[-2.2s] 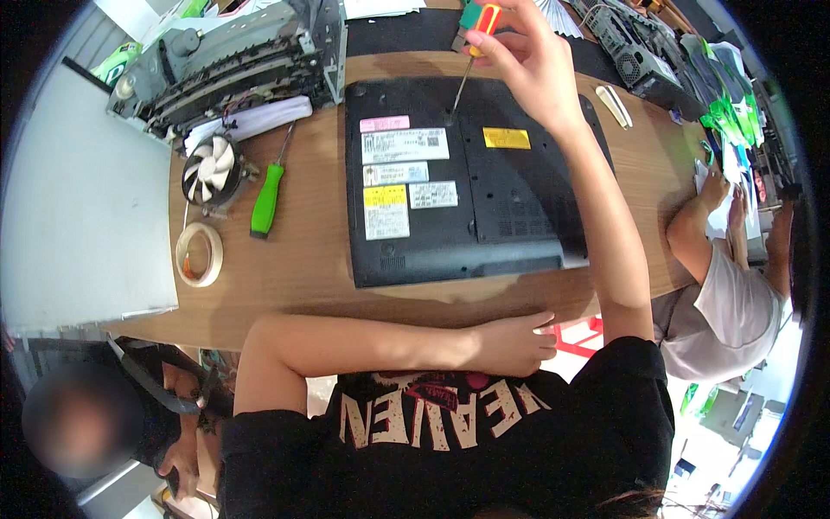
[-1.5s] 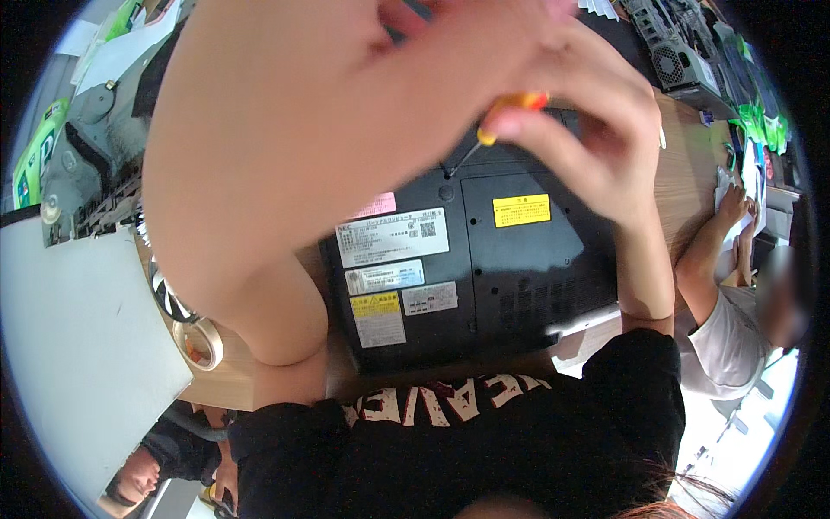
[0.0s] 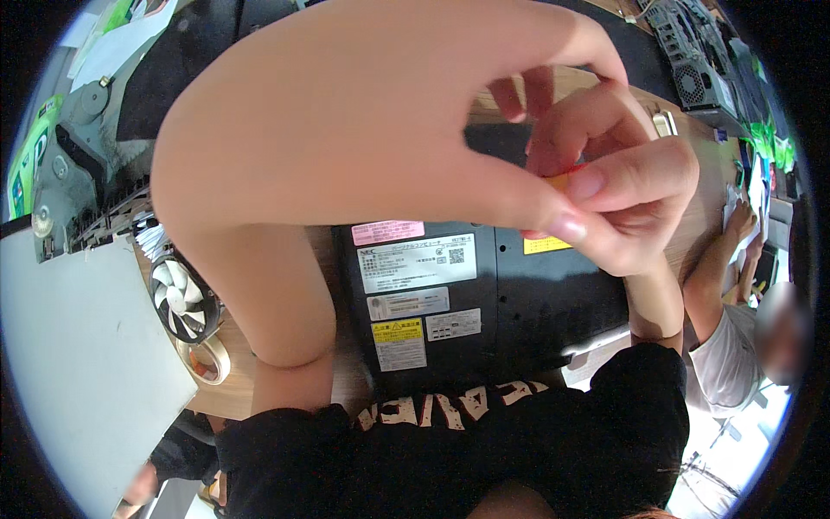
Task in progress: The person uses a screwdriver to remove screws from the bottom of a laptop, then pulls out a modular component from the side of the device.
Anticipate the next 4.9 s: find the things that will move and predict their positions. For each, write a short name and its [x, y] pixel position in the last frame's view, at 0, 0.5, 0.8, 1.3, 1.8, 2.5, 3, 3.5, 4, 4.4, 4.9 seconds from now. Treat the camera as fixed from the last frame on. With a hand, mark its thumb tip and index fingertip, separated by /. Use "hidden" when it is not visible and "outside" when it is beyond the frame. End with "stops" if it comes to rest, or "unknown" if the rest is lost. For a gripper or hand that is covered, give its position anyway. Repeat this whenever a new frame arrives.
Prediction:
yellow and red screwdriver: [558, 182] [612, 136] [636, 114] [465, 17] [434, 43] [389, 88] [342, 99] [353, 44] [382, 78] [365, 109] [386, 83]
right hand: [525, 245]/[565, 190] [520, 168]/[569, 74] [614, 121]/[710, 40] [452, 45]/outside [422, 98]/outside [380, 82]/[363, 20] [329, 84]/[297, 45] [390, 82]/[331, 13] [376, 76]/[370, 30] [390, 54]/[337, 33] [379, 68]/[344, 32]

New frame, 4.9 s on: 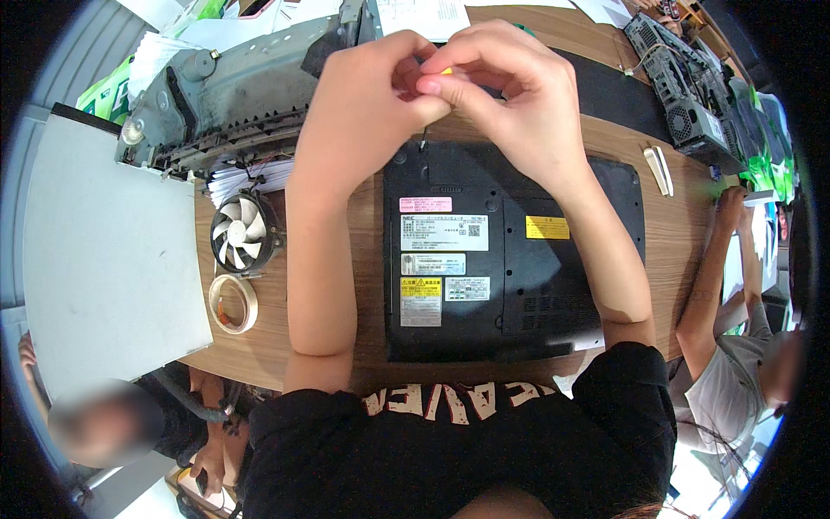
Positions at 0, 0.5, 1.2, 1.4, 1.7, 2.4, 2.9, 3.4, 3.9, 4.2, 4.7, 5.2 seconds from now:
yellow and red screwdriver: [438, 93] [430, 90] [442, 98] [479, 99] [519, 104] [537, 116] [504, 116] [506, 110] [507, 109] [517, 107] [522, 113] [508, 106]
black laptop: [511, 248] [511, 248] [514, 248] [543, 253] [559, 262] stops
left hand: [440, 95]/[428, 59] [442, 90]/[427, 62] [429, 253]/[407, 189] [463, 258]/[446, 194] [471, 172]/[461, 153] [504, 160]/[497, 146] [494, 163]/[494, 149] [481, 157]/[481, 151] [470, 156]/[473, 151] [478, 163]/[477, 154] [472, 144]/[479, 143] [494, 146]/[495, 135]
right hand: [438, 80]/[424, 61] [436, 82]/[424, 66] [428, 108]/[429, 67] [464, 107]/[472, 77] [509, 108]/[514, 86] [510, 116]/[513, 83] [516, 121]/[495, 90] [514, 108]/[513, 89] [518, 106]/[515, 86] [519, 110]/[520, 87] [508, 117]/[524, 90] [503, 98]/[526, 61]

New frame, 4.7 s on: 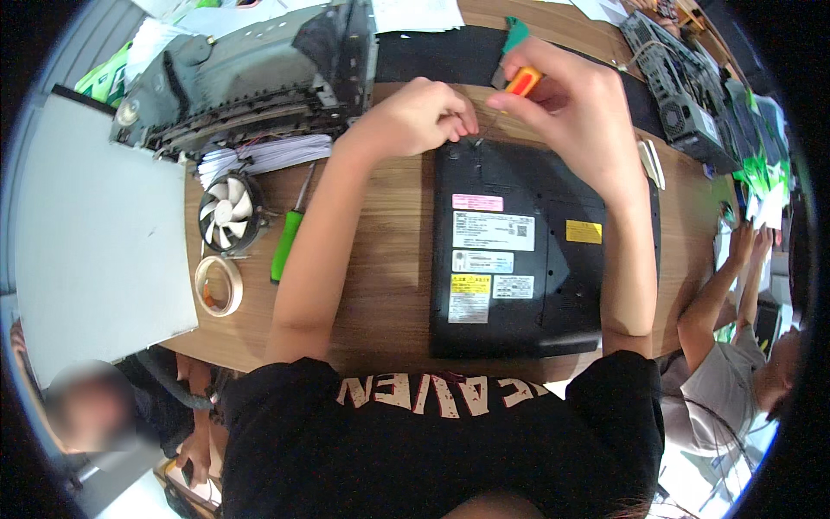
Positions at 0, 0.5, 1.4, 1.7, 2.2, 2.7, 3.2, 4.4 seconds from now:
yellow and red screwdriver: [511, 95] [498, 90] [490, 104] [512, 111] [504, 100] [504, 89] [489, 103] [469, 85]
left hand: [462, 130]/[469, 130] [483, 132]/[485, 121] [484, 136]/[482, 126] [491, 143]/[492, 135] [494, 131]/[492, 119] [489, 130]/[490, 119] [482, 129]/[480, 120] [461, 111]/[459, 104]
right hand: [497, 99]/[514, 73] [492, 79]/[516, 44] [502, 88]/[521, 57] [503, 89]/[548, 83] [508, 75]/[522, 64] [502, 78]/[488, 34] [503, 86]/[497, 71] [464, 83]/[464, 44]

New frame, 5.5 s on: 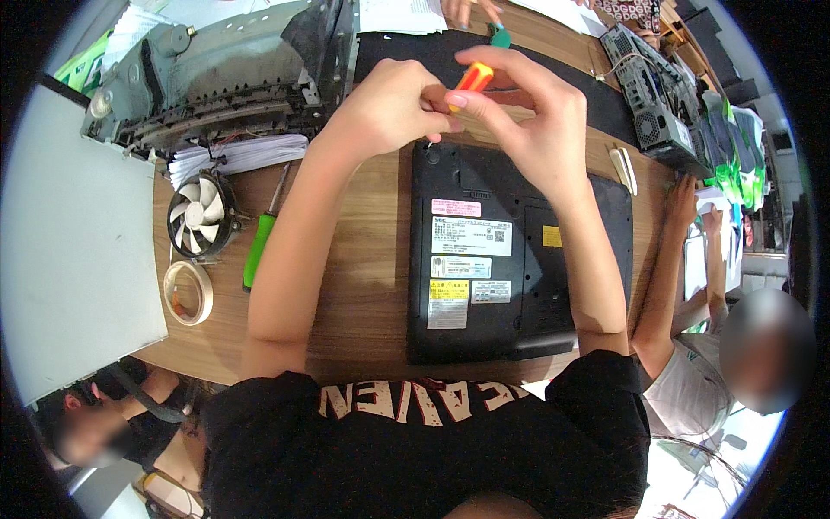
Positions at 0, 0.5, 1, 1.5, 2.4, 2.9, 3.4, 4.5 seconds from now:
yellow and red screwdriver: [463, 95] [472, 100] [469, 87] [463, 91] [444, 90] [449, 89] [430, 100] [554, 65]
left hand: [453, 126]/[445, 118] [450, 134]/[457, 125] [454, 129]/[449, 119] [457, 123]/[440, 118] [434, 133]/[426, 120] [421, 140]/[415, 126] [425, 143]/[419, 124] [537, 158]/[513, 140]
right hand: [461, 92]/[463, 56] [479, 94]/[462, 52] [481, 69]/[464, 35] [468, 66]/[457, 33] [448, 84]/[450, 43] [446, 89]/[468, 77] [441, 110]/[443, 80] [537, 68]/[542, 15]

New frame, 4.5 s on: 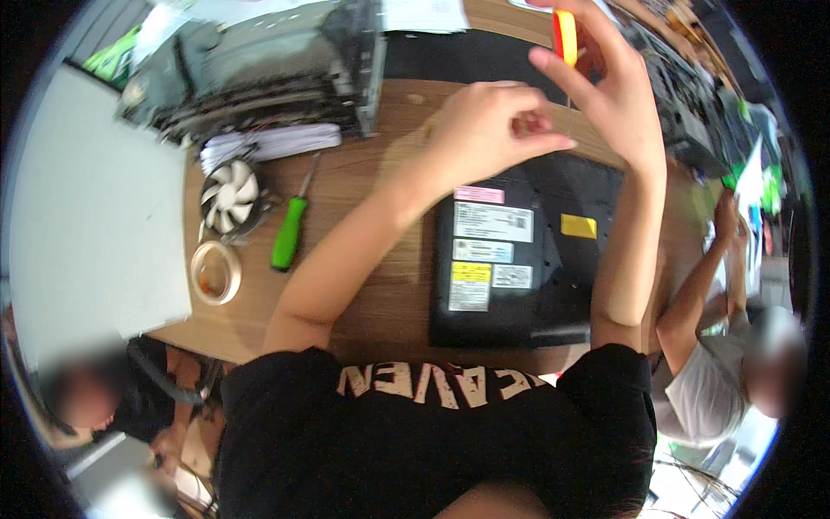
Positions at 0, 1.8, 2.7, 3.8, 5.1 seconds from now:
yellow and red screwdriver: [567, 54] [691, 177] [689, 178] [683, 168] [684, 163]
left hand: [558, 145]/[535, 129] [510, 164]/[520, 160] [515, 164]/[522, 159] [521, 161]/[528, 157] [541, 160]/[549, 154]
right hand: [551, 59]/[552, 8] [692, 176]/[701, 170] [705, 164]/[701, 164] [706, 154]/[695, 155] [702, 160]/[695, 145]

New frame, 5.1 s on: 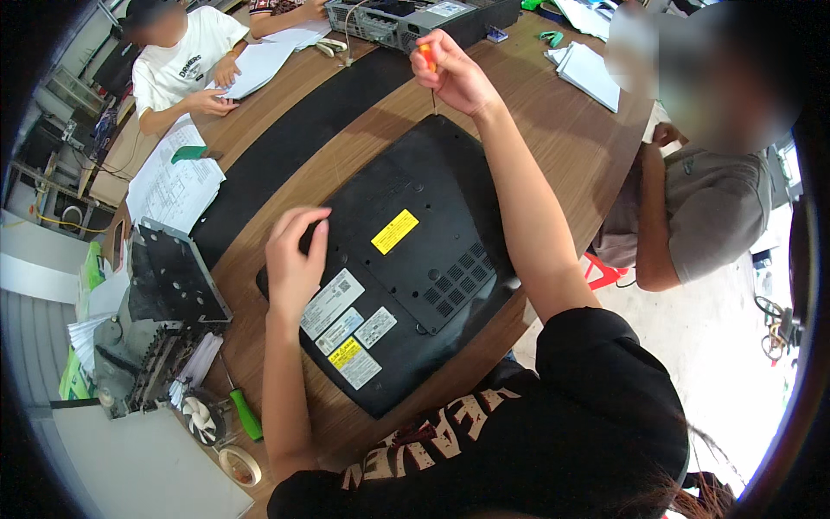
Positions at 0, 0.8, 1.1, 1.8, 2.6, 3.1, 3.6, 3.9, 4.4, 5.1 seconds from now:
yellow and red screwdriver: [431, 67] [426, 64] [440, 65] [439, 74] hidden hidden hidden [418, 77] [418, 54] [441, 81]
left hand: [326, 222]/[328, 209] [433, 97]/[435, 94] [438, 97]/[439, 95] [439, 102]/[433, 100] [425, 105]/[420, 103] [423, 106]/[419, 106] [425, 98]/[425, 95] [425, 87]/[428, 90] [423, 90]/[413, 95] [436, 92]/[439, 91]
right hand: [440, 42]/[422, 42] [416, 41]/[438, 46] [424, 45]/[451, 42] [419, 65]/[431, 49] [408, 78]/[381, 60] [403, 75]/[408, 59] [420, 64]/[413, 57] [421, 64]/[411, 57] [411, 28]/[415, 46] [430, 13]/[456, 46]

